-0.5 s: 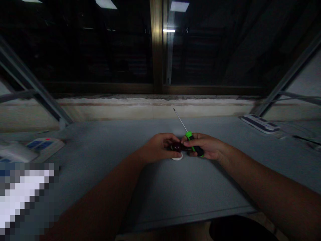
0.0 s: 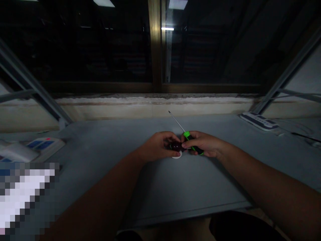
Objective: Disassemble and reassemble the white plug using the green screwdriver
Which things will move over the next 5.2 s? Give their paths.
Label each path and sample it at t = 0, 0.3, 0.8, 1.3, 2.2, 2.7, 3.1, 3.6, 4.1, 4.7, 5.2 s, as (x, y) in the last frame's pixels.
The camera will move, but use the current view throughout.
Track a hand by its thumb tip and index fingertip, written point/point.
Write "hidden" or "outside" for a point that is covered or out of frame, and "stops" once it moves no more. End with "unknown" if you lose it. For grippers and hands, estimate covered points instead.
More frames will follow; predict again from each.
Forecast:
green and black screwdriver: (188, 135) (193, 124) (210, 119) (194, 116) (198, 123) (197, 125) stops
left hand: (181, 157)/(181, 145) (180, 157)/(182, 145) (181, 158)/(183, 147) (183, 156)/(184, 149) (183, 156)/(185, 151) (183, 156)/(185, 151) (183, 157)/(185, 151) (183, 157)/(184, 149) (184, 159)/(186, 152) (185, 162)/(187, 155) (186, 162)/(187, 155)
right hand: (181, 147)/(182, 143) (193, 136)/(187, 127) (220, 106)/(220, 101) (198, 105)/(204, 81) (198, 118)/(217, 94) unknown

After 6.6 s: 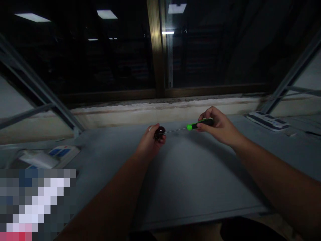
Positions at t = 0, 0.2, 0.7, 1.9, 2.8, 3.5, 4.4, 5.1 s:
green and black screwdriver: (191, 127) (190, 133) (195, 141) (198, 144) (198, 147) (198, 146) (203, 154) (214, 142)
white and dark socket plug: (159, 133) (157, 135) (160, 134) (163, 133) (162, 132) (164, 132) (167, 133) (183, 142)
left hand: (162, 123)/(159, 127) (160, 125)/(157, 129) (165, 123)/(158, 129) (168, 125)/(162, 128) (169, 125)/(162, 127) (169, 124)/(163, 126) (174, 129)/(170, 126) (185, 143)/(185, 124)
right hand: (199, 126)/(208, 119) (200, 140)/(196, 133) (201, 135)/(199, 143) (199, 146)/(201, 150) (197, 152)/(199, 157) (197, 152)/(201, 151) (199, 150)/(200, 160) (198, 153)/(197, 144)

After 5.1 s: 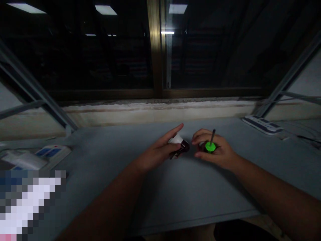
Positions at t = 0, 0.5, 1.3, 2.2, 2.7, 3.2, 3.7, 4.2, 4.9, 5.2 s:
green and black screwdriver: (211, 146) (207, 146) (204, 151) (218, 142) (197, 134) (194, 144) (197, 147) stops
white and dark socket plug: (179, 145) (187, 140) (191, 143) (187, 135) (172, 129) (173, 134) (177, 148) (179, 152) (189, 140) (189, 140)
left hand: (182, 146)/(182, 126) (190, 156)/(182, 135) (189, 153)/(188, 147) (182, 143)/(183, 137) (175, 137)/(165, 138) (170, 135)/(171, 131) (178, 138)/(174, 132) (177, 134)/(180, 148) (187, 141)/(189, 137) (186, 140)/(189, 137)
right hand: (194, 156)/(193, 147) (192, 150)/(190, 139) (192, 155)/(188, 143) (201, 142)/(205, 131) (198, 141)/(192, 135) (196, 149)/(189, 143) (187, 159)/(178, 148) (184, 166)/(175, 156) (190, 145)/(190, 138) (189, 146)/(190, 138)

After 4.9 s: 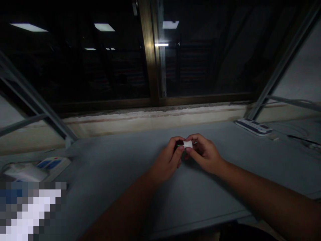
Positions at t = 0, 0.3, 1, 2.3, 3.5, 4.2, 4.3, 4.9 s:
green and black screwdriver: (190, 152) (190, 152) (190, 152) (190, 152) (190, 152) (190, 148) (190, 148) (196, 132)
white and dark socket plug: (185, 145) (185, 146) (185, 147) (188, 148) (202, 137) (175, 147) stops
left hand: (183, 147)/(185, 143) (182, 146)/(185, 142) (185, 149)/(185, 145) (190, 158)/(192, 146) (188, 163)/(186, 142) (183, 156)/(175, 140) (183, 157)/(176, 142) (177, 158)/(177, 143)
right hand: (186, 150)/(186, 143) (186, 151)/(186, 143) (186, 152)/(185, 145) (189, 146)/(182, 142) (202, 136)/(201, 130) (191, 153)/(187, 141) (195, 158)/(189, 144) (201, 135)/(201, 131)

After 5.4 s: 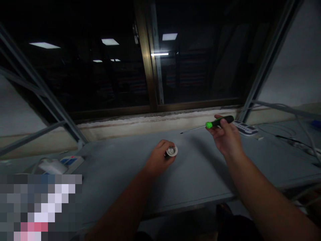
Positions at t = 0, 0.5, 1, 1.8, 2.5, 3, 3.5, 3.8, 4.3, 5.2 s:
green and black screwdriver: (209, 125) (219, 167) (209, 169) (207, 165) (210, 168) (214, 172) (211, 170) (209, 168) (212, 169) (210, 166)
white and dark socket plug: (171, 152) (182, 181) (184, 182) (185, 183) (185, 182) (187, 185) (185, 186) (186, 189) (184, 187) (186, 191)
left hand: (173, 156)/(176, 149) (186, 184)/(185, 172) (188, 187)/(188, 171) (186, 187)/(187, 169) (186, 187)/(185, 172) (188, 190)/(188, 174) (189, 193)/(186, 177) (190, 194)/(188, 177) (187, 193)/(185, 179) (190, 198)/(189, 181)
right hand: (219, 120)/(216, 120) (227, 167)/(258, 150) (211, 173)/(237, 158) (209, 170)/(238, 155) (207, 171)/(239, 157) (209, 172)/(223, 162) (214, 176)/(235, 154) (214, 175)/(225, 152) (225, 167)/(239, 156) (221, 162)/(224, 150)

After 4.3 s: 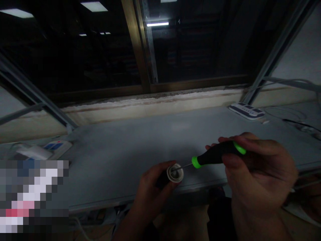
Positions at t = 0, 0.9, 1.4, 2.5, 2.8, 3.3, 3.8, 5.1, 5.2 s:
green and black screwdriver: (203, 159) (201, 156) (201, 156) (204, 152) (203, 151) (205, 152) (203, 145) (196, 137) (192, 135)
white and dark socket plug: (173, 174) (175, 178) (177, 179) (175, 177) (175, 177) (176, 177) (174, 170) (167, 150) (166, 151)
left hand: (176, 180)/(175, 166) (179, 185)/(178, 169) (180, 187)/(178, 168) (179, 185)/(176, 168) (180, 186)/(176, 169) (181, 184)/(178, 168) (177, 176)/(176, 162) (169, 156)/(171, 142) (170, 158)/(170, 145)
right hand: (220, 157)/(243, 146) (216, 152)/(221, 136) (218, 146)/(217, 139) (217, 146)/(235, 135) (232, 141)/(230, 131) (243, 136)/(226, 138) (241, 133)/(228, 129) (211, 142)/(227, 125) (209, 137)/(219, 125)

